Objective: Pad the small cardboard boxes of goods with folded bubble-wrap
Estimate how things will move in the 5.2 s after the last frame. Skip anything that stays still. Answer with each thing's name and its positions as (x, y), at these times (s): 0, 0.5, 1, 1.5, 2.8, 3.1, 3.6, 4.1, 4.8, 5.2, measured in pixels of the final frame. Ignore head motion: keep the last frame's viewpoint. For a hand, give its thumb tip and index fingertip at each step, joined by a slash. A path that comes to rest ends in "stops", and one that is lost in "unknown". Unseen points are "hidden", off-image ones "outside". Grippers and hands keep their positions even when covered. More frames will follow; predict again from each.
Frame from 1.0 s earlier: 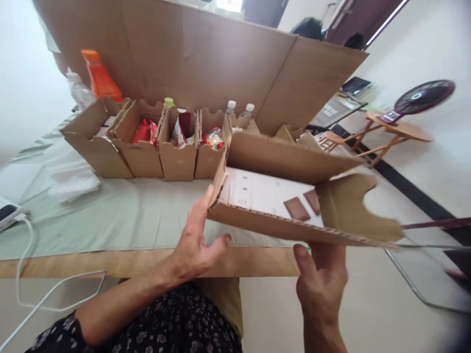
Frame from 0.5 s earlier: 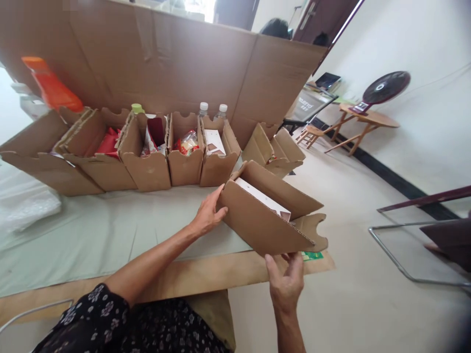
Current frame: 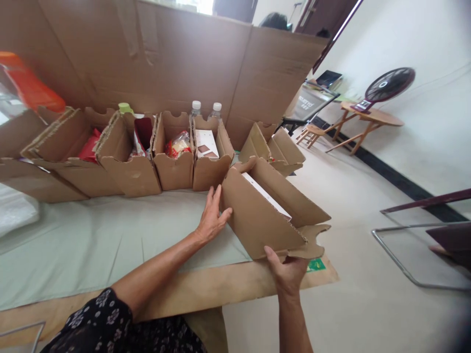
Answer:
cardboard box with white carton: (269, 211) (263, 199) (267, 195) (261, 187) (253, 153) (251, 147) stops
cardboard box with brown-patterned white carton: (211, 154) (211, 154) (211, 154) (211, 154) (211, 154) (211, 153) (257, 234) (188, 189) (178, 188) (178, 188)
bubble-wrap strip: hidden hidden hidden hidden hidden hidden hidden outside outside (88, 260)
left hand: (229, 211)/(220, 187) (223, 221)/(221, 197) (222, 222)/(222, 198) (223, 222)/(222, 199) (223, 222)/(226, 203) (212, 214)/(210, 195) (199, 245)/(192, 211) unknown
right hand: (262, 244)/(298, 228) (242, 231)/(286, 226) (254, 224)/(295, 214) (243, 201)/(282, 195) (237, 167)/(244, 151) (218, 170)/(216, 168) (288, 290)/(301, 261) (205, 221)/(218, 202) (11, 213)/(14, 210) (97, 250)/(123, 243)

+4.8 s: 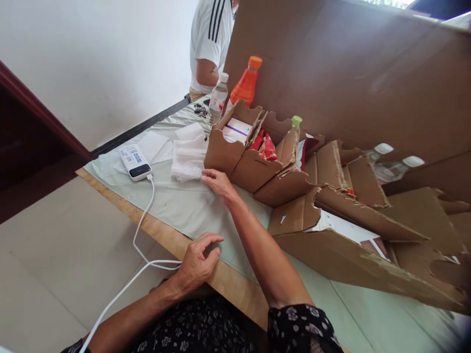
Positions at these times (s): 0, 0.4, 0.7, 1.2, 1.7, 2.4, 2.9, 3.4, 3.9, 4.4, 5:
bubble-wrap strip: (188, 167) (235, 246) (261, 294) (280, 280) (279, 279) (286, 285) (278, 296) (243, 263) (240, 236) (239, 242) (239, 248)
left hand: (217, 247)/(225, 241) (201, 227)/(214, 226) (219, 234)/(232, 235) (234, 242)/(233, 218) (262, 279)/(266, 256) (258, 275)/(260, 253) (227, 242)/(225, 242) (253, 241)/(257, 225) (234, 265)/(231, 236) (236, 285)/(240, 257) (231, 276)/(235, 264)
right hand: (202, 176)/(201, 174) (281, 264)/(287, 265) (328, 333)/(329, 329) (365, 326)/(361, 317) (287, 293)/(289, 271) (360, 332)/(352, 314) (353, 351)/(348, 343) (270, 342)/(266, 307) (273, 281)/(273, 252) (257, 290)/(244, 280) (251, 295)/(244, 285)

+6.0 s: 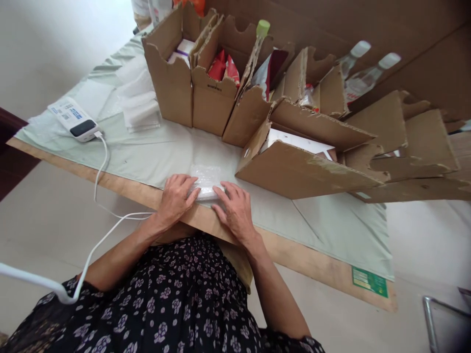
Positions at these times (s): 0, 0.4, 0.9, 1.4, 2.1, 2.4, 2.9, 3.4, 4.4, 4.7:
cardboard box with brown-patterned white carton: (305, 157) (305, 157) (305, 157) (305, 157) (305, 157) (305, 157) (305, 157) (302, 163) (329, 127) (306, 175)
bubble-wrap strip: (208, 186) (205, 200) (224, 215) (431, 162) (370, 170) (349, 174) (352, 171) (375, 260) stops
left hand: (196, 187)/(197, 180) (200, 211)/(201, 197) (232, 221)/(225, 207) (277, 175)/(305, 142) (277, 158)/(291, 149) (277, 159)/(294, 149) (280, 161)/(300, 150) (266, 177)/(260, 144) (264, 165)/(255, 117) (252, 194)/(245, 160)
right hand: (214, 202)/(211, 188) (215, 210)/(211, 204) (235, 227)/(234, 215) (437, 178)/(444, 165) (391, 163)/(371, 166) (346, 169)/(334, 176) (358, 164)/(342, 166) (327, 204)/(340, 189) (355, 211)/(372, 185) (324, 235)/(345, 218)

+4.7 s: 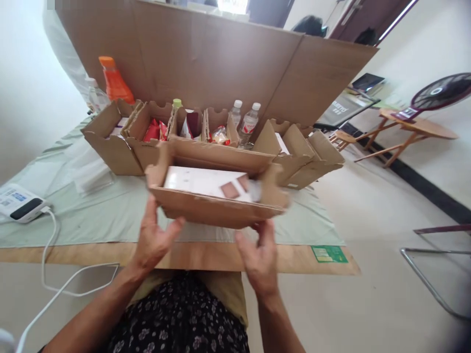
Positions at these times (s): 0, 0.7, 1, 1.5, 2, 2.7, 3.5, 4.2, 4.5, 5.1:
cardboard box with brown-patterned white carton: (213, 188) (268, 214) (266, 212) (268, 186) (258, 163) (255, 151) (252, 140) stops
cardboard box with bag of crackers: (221, 128) (221, 128) (221, 128) (221, 128) (221, 128) (221, 128) (230, 164) (251, 204) (226, 176) (227, 172)
left hand: (186, 214)/(174, 190) (228, 210)/(220, 188) (245, 240)/(235, 210) (254, 221)/(245, 198) (247, 189)/(239, 175) (240, 180)/(234, 169) (199, 220)/(203, 209) (212, 229)/(202, 202) (201, 213)/(187, 190) (182, 219)/(183, 202)
right hand: (242, 226)/(255, 208) (272, 266)/(298, 254) (273, 248)/(283, 230) (262, 224)/(282, 211) (264, 194)/(273, 187) (249, 189)/(252, 174) (246, 192)/(241, 194) (280, 243)/(272, 225) (248, 195)/(248, 189) (247, 213)/(245, 212)

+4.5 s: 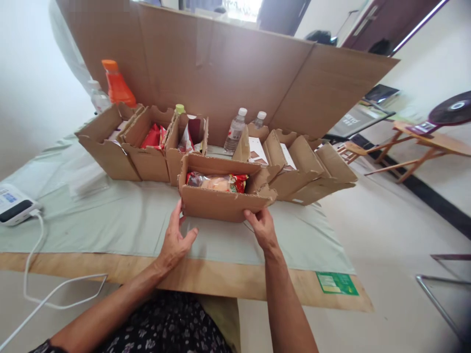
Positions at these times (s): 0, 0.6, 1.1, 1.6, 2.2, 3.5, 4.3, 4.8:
bubble-wrap strip: hidden (90, 177) (90, 177) (75, 188) (233, 240) (205, 239) stops
left hand: (193, 228)/(180, 200) (174, 232)/(176, 213) (160, 241)/(169, 225) (158, 234)/(155, 214) (150, 244)/(146, 222) (156, 236)/(154, 217) (172, 247)/(174, 226) (166, 246)/(168, 231)
right hand: (245, 211)/(247, 203) (244, 230)/(243, 228) (113, 194)/(105, 194) (85, 177)/(73, 166) (272, 254)/(279, 250) (258, 247)/(257, 237) (247, 255)/(253, 241) (258, 257)/(259, 248)

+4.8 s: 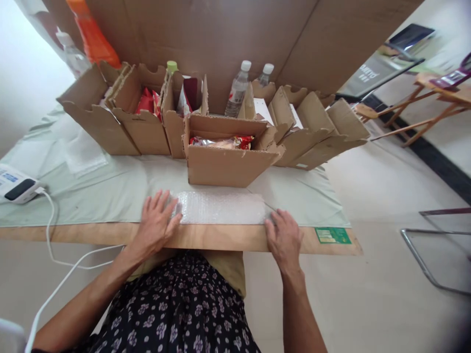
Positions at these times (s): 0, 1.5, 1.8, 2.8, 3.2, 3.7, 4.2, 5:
bubble-wrap strip: (215, 207) (171, 195) (172, 198) (172, 202) (175, 209) (173, 213) (221, 216) (249, 167)
left hand: (177, 214)/(177, 201) (170, 216)/(165, 195) (171, 223)/(167, 204) (166, 216)/(170, 207) (168, 214)/(169, 209) (170, 217)/(167, 197) (213, 223)/(210, 180) (205, 171)/(212, 164)
right hand: (264, 218)/(266, 210) (194, 221)/(193, 205) (198, 222)/(186, 221) (186, 220)/(180, 212) (187, 217)/(182, 205) (183, 222)/(180, 213) (231, 215)/(228, 210) (255, 159)/(256, 164)

